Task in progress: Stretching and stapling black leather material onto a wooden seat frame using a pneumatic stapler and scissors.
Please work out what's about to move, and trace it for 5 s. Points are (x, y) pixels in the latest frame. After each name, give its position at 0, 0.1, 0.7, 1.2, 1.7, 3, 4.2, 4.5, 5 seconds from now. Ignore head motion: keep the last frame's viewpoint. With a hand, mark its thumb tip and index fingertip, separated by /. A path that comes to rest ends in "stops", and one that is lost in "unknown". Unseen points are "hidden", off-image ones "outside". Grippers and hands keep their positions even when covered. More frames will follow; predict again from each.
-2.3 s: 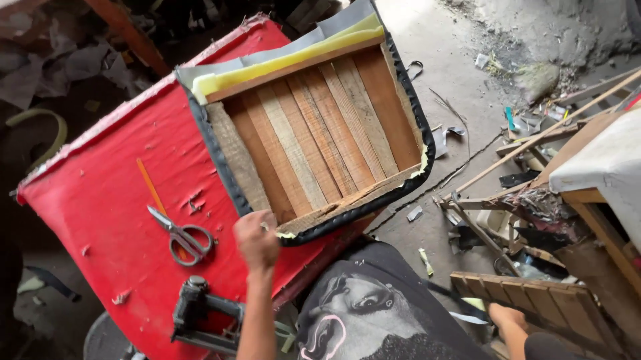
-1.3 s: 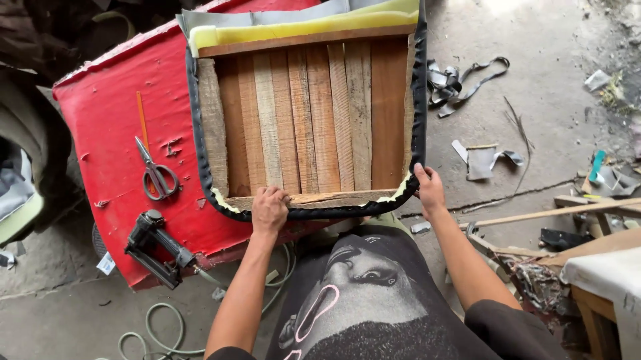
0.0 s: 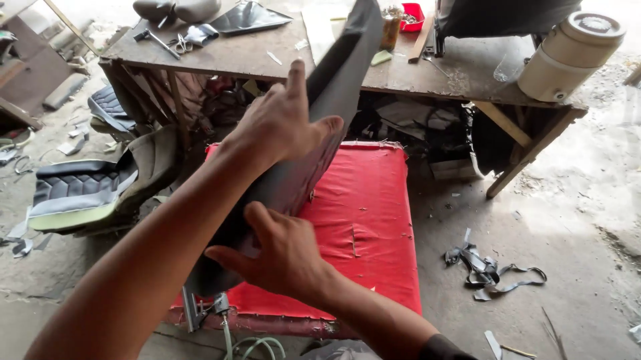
wooden seat frame with black leather cover: (295, 150) (298, 147) (338, 151) (333, 220) (370, 224) (369, 213) (391, 174) (396, 175) (415, 190)
left hand: (337, 123)/(296, 59) (327, 108)/(296, 55) (328, 128)/(308, 82) (233, 190)/(231, 186) (305, 235)/(295, 222) (349, 168)/(342, 170) (257, 159)/(261, 147) (242, 139)/(240, 130) (262, 162)/(263, 152)
right hand: (217, 253)/(257, 230) (223, 265)/(246, 241) (398, 259)/(395, 266) (433, 229)/(431, 242) (453, 253)/(465, 268) (366, 173)/(377, 168) (517, 189)/(507, 216) (566, 196)/(554, 207) (628, 160)/(618, 168)

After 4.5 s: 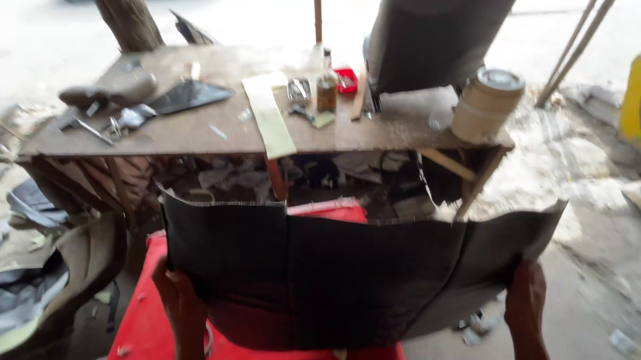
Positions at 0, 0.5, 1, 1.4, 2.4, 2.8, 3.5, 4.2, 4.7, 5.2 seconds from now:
wooden seat frame with black leather cover: (356, 280) (379, 292) (298, 316) outside (270, 349) (270, 344) (273, 352) (282, 346) outside outside
left hand: (170, 275)/(169, 259) (195, 304)/(198, 286) (168, 326)/(183, 315) (156, 338)/(171, 331) (152, 344)/(170, 337) (157, 344)/(162, 336) (160, 359)/(153, 358) outside outside outside
right hand: (529, 268)/(522, 281) (571, 220)/(563, 226) unknown

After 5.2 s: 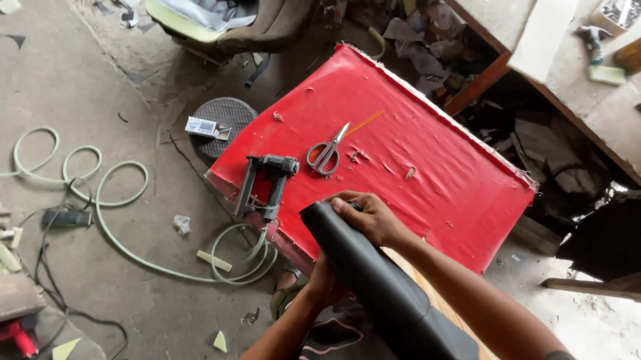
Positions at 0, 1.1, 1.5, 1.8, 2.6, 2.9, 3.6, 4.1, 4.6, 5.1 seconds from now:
wooden seat frame with black leather cover: (401, 295) (466, 327) (458, 280) (458, 259) (464, 269) (462, 269) (463, 277) (462, 277) (463, 279) (459, 266)
black pneumatic stapler: (265, 186) (265, 186) (265, 186) (265, 186) (267, 244) (291, 272) (296, 275) (301, 279) (303, 284) (271, 203)
left hand: (308, 239)/(341, 243) (273, 278)/(282, 270) (324, 236)/(323, 232) (308, 232)/(308, 237) (279, 257)/(268, 246) (292, 277)/(289, 275) (297, 275)/(298, 269) (305, 284)/(306, 279) (311, 289)/(311, 286) (294, 218)/(280, 194)
right hand: (331, 201)/(332, 224) (283, 268)/(302, 270) (331, 235)/(342, 234) (334, 240)/(346, 239) (330, 242)/(341, 246) (328, 242)/(338, 247) (323, 244)/(333, 246) (324, 242)/(333, 244) (323, 241)/(333, 242) (349, 232)/(365, 229)

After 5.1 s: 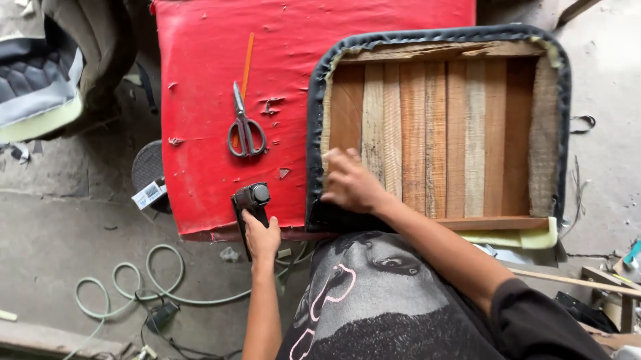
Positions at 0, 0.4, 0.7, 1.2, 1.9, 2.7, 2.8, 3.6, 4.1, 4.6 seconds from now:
wooden seat frame with black leather cover: (439, 138) (427, 140) (422, 145) (464, 203) (504, 79) (558, 70) (553, 62) (511, 21) (464, 32) (465, 32)
black pneumatic stapler: (252, 210) (274, 212) stops
left hand: (272, 218)/(244, 210) (296, 204)/(289, 197) (283, 202)/(286, 204) (132, 127)/(126, 120) outside outside outside outside outside outside
right hand: (319, 198)/(331, 181) (560, 187)/(574, 191) (566, 204)/(556, 213) outside outside outside outside outside outside outside

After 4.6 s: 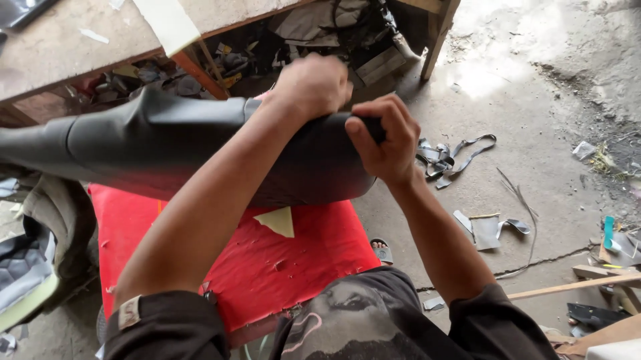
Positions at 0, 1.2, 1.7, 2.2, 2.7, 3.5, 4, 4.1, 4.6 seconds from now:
wooden seat frame with black leather cover: (205, 150) (274, 181) (283, 166) (280, 170) (289, 163) (230, 161) (163, 213) (166, 217) (184, 210)
left hand: (350, 82)/(341, 90) (364, 252)/(364, 224) (400, 195)/(388, 188) (398, 192)/(381, 196) (396, 169)/(384, 178) (232, 217)/(241, 231) (183, 245)/(223, 229) (178, 275)/(217, 259) (228, 264)/(234, 268)
right hand: (352, 117)/(357, 110) (404, 190)/(395, 203) (412, 194)/(397, 195) (402, 203)/(393, 206) (385, 196)/(384, 196) (284, 198)/(307, 185) (225, 311)/(224, 285) (232, 298)/(224, 286) (264, 279)/(254, 267)

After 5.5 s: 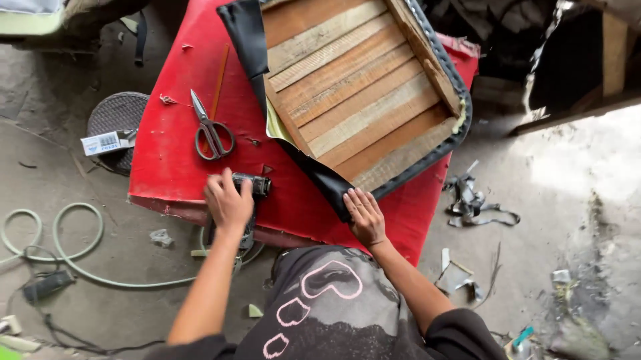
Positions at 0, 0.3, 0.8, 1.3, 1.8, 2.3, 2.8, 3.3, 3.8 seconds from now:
wooden seat frame with black leather cover: (351, 90) (360, 99) (355, 95) (356, 99) (362, 102) (366, 100) (368, 99) (369, 99) (363, 96)
black pneumatic stapler: (245, 198) (232, 203) (304, 232) (328, 228) (336, 232) (341, 230) (337, 228) stops
left hand: (249, 182)/(230, 170) (258, 217)/(232, 191) (313, 254)/(316, 254) (339, 247)/(344, 249) (347, 252)/(354, 257) (353, 253)/(356, 257) (354, 254)/(355, 260) (342, 256)/(345, 261) (344, 252)/(345, 257)
right hand: (351, 210)/(343, 195) (353, 215)/(347, 195) (349, 222)/(346, 197) (354, 215)/(352, 187) (357, 207)/(359, 182) stops

